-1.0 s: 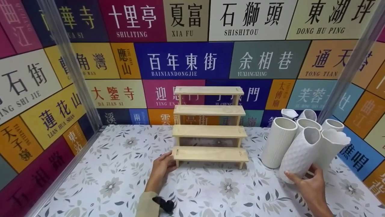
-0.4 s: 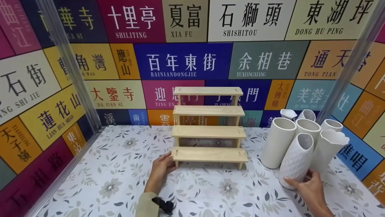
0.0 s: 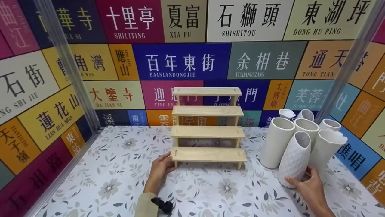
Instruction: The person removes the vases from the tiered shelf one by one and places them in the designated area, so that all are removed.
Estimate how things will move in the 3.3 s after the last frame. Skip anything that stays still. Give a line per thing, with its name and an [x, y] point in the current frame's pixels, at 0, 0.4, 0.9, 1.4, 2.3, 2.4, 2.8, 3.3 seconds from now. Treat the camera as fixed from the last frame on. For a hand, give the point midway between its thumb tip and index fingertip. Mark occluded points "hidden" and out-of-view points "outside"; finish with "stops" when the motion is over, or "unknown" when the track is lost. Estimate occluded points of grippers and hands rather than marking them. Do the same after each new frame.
right hand: [299, 168] [302, 165] [303, 161] stops

